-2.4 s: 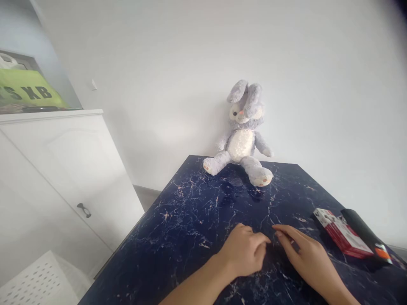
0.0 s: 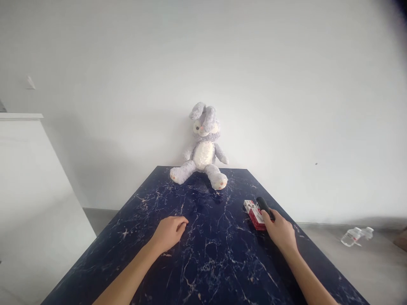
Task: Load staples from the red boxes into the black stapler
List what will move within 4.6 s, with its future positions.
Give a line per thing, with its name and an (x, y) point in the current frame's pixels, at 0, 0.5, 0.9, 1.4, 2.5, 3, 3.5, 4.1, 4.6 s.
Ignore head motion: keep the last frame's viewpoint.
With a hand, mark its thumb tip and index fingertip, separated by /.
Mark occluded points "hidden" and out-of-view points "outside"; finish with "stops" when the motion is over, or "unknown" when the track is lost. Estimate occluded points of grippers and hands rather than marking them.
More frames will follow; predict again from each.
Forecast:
black stapler with orange button: (265, 209) (223, 212) (173, 207) (151, 211) (151, 211) (149, 210) (145, 213) stops
white box with stapler picture: (251, 210) (212, 210) (160, 210) (142, 204) (145, 205) (145, 206) (138, 214) stops
red and white staple box: hidden hidden hidden hidden hidden hidden (135, 204) (139, 203) (146, 203)
left hand: (185, 223)/(190, 224) (182, 219)/(186, 216) (147, 210)/(151, 208) (143, 213)/(143, 203) (142, 221)/(143, 203) (139, 219)/(141, 204) (133, 206)/(135, 203) (134, 200)/(133, 202) (139, 201)/(141, 202)
right hand: (264, 211)/(266, 211) (222, 214)/(225, 213) (174, 212)/(179, 209) (167, 207)/(164, 200) (170, 208)/(166, 198) (178, 195)/(174, 193) (177, 195)/(173, 196) (175, 197)/(174, 196) (161, 204)/(160, 200)

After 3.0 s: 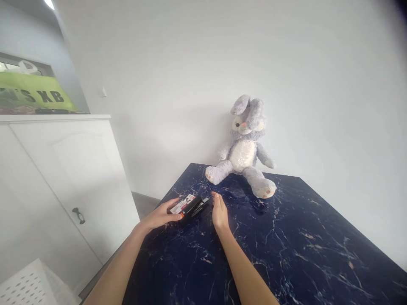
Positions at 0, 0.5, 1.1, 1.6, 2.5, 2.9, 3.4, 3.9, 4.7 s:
white box with stapler picture: (186, 202) (180, 209) stops
red and white staple box: hidden (177, 198) (181, 198) (187, 199) (183, 199) (181, 198) (181, 199) (182, 198) (178, 198)
left hand: (180, 213)/(180, 198) (176, 199)/(176, 197) (177, 194)/(176, 195) (182, 196)/(183, 197) (181, 201)/(174, 193) (179, 201)/(174, 192) (179, 200)/(175, 193) (180, 200)/(176, 192) (176, 199)/(171, 192)
right hand: (219, 196)/(213, 193) (217, 196)/(211, 196) (215, 197)/(212, 196) (202, 203)/(200, 199) (216, 202)/(211, 196) (210, 209)/(203, 203) (207, 211)/(202, 203) (210, 209)/(205, 197) (207, 211)/(204, 198)

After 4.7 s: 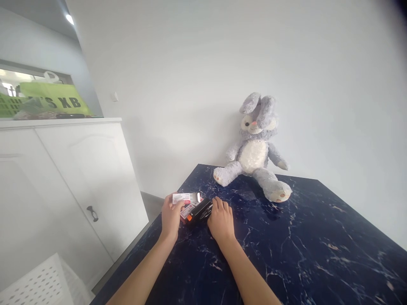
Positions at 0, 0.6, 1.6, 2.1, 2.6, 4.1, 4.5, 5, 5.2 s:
red and white staple box: (185, 199) (187, 200) (196, 201) (196, 203) (195, 203) (190, 200) (191, 200) (191, 200) (188, 198)
left hand: (183, 200)/(179, 193) (184, 201)/(181, 194) (194, 204)/(188, 197) (196, 205)/(189, 196) (196, 205)/(190, 195) (191, 201)/(186, 193) (192, 201)/(186, 194) (190, 201)/(183, 192) (188, 199)/(181, 193)
right hand: (216, 213)/(212, 200) (217, 210)/(211, 198) (213, 203)/(210, 202) (213, 202)/(209, 198) (210, 202)/(206, 199) (206, 204)/(203, 203) (207, 202)/(205, 204) (208, 202)/(203, 199) (209, 193)/(211, 189)

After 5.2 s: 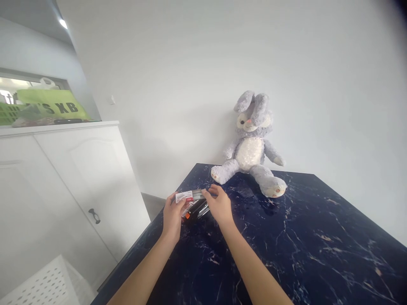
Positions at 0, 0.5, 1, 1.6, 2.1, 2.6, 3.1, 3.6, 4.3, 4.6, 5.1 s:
black stapler with orange button: (198, 209) (198, 209) (198, 209) (197, 209) (192, 213) (199, 218) (243, 255) (248, 252) (254, 252) (270, 237) (271, 236)
white box with stapler picture: (189, 206) (189, 206) (189, 206) (189, 206) (189, 206) (189, 206) (192, 205) (197, 203) (202, 204) (237, 255) outside
red and white staple box: (185, 197) (189, 199) (184, 198) (185, 207) (178, 204) (173, 202) hidden hidden hidden hidden outside
red and white staple box: hidden hidden hidden hidden hidden hidden hidden hidden (197, 220) (229, 298) (219, 292)
red and white staple box: hidden hidden hidden hidden hidden hidden hidden hidden hidden (220, 257) (232, 255)
left hand: (185, 197)/(178, 192) (193, 200)/(188, 196) (187, 198)/(183, 193) (184, 204)/(185, 205) (183, 203)/(186, 207) (171, 202)/(174, 201) (192, 216)/(192, 207) (195, 213)/(196, 207) (199, 206)/(201, 196) (223, 262)/(232, 240) (231, 226)/(233, 216)
right hand: (205, 191)/(207, 187) (197, 194)/(196, 192) (199, 193)/(193, 194) (213, 209)/(211, 195) (207, 213)/(203, 199) (207, 227)/(211, 220) (253, 264)/(256, 261) (254, 263)/(258, 261) (260, 259)/(265, 260) (275, 246)/(277, 245) (282, 249)/(282, 245)

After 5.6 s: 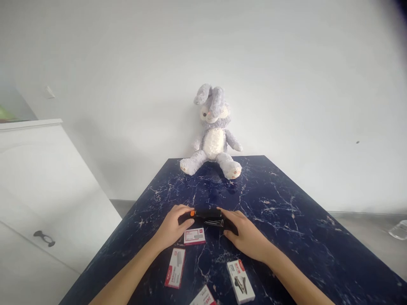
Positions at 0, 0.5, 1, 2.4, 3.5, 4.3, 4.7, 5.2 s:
red and white staple box: (203, 297) (203, 297) (203, 297) (211, 229) (206, 226) (200, 220) (201, 221) (198, 216)
left hand: (193, 218)/(196, 210) (192, 218)/(196, 213) (191, 218)/(196, 215) (208, 246)/(215, 224) (199, 224)/(200, 227) (193, 215)/(195, 222) (195, 217)/(197, 224) (190, 211)/(190, 219)
right hand: (228, 230)/(219, 207) (226, 226)/(220, 210) (227, 222)/(222, 218) (216, 226)/(221, 223) (212, 227)/(218, 229) (214, 230)/(208, 223) (215, 232)/(211, 228) (220, 224)/(225, 231)

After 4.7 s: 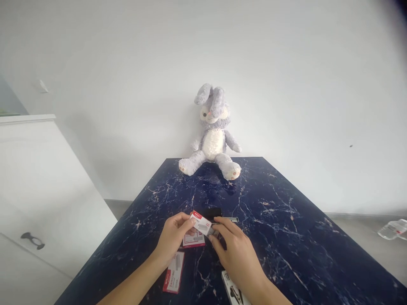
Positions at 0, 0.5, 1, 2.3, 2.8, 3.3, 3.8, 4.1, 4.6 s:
red and white staple box: (201, 223) (198, 218) (196, 216) (197, 231) (196, 252) stops
silver strip of staples: hidden (220, 220) (213, 228) (212, 228) (237, 205) (231, 209) (228, 219) hidden hidden
left hand: (195, 219)/(197, 225) (190, 212)/(190, 221) (190, 214)/(188, 215) (204, 236)/(204, 223) (191, 220)/(195, 216) (189, 218)/(193, 214) (190, 219)/(193, 214) (190, 219)/(194, 214) (191, 220)/(193, 209)
right hand: (215, 234)/(211, 230) (220, 225)/(226, 233) (215, 234)/(219, 242) (214, 233)/(219, 238) (240, 206)/(237, 204) (234, 210)/(231, 210) (230, 219)/(227, 220) (229, 219)/(226, 220) (227, 223)/(225, 205)

